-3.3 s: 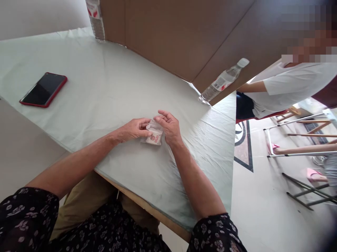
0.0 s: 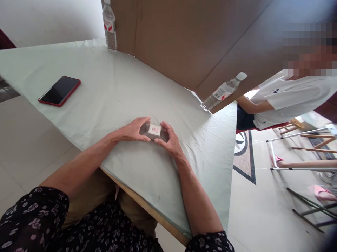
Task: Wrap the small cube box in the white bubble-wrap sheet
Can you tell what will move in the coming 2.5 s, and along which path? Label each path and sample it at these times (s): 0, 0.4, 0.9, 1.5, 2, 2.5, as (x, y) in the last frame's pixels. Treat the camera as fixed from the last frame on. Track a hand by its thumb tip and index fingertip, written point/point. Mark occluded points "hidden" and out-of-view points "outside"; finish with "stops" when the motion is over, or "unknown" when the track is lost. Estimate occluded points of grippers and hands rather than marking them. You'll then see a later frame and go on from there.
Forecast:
small white box with red print: (155, 130) (154, 129) (154, 132) (150, 137) stops
left hand: (150, 140)/(151, 119) (151, 136)/(151, 126) (150, 137)/(154, 123) (152, 131)/(156, 123) (148, 119)/(153, 120) (151, 129)/(148, 123)
right hand: (154, 138)/(160, 122) (157, 131)/(156, 124) (159, 117)/(156, 118) (169, 101)/(168, 102) (167, 124)/(166, 127) (170, 121)/(168, 122)

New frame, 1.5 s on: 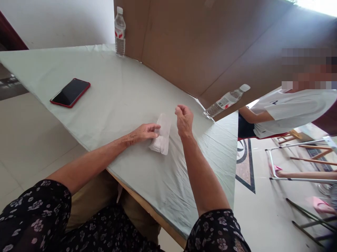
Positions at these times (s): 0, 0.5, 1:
left hand: (159, 136)/(163, 129) (157, 125)/(160, 125) (158, 134)/(154, 128)
right hand: (177, 108)/(175, 108) (173, 130)/(171, 133) (177, 128)/(175, 129)

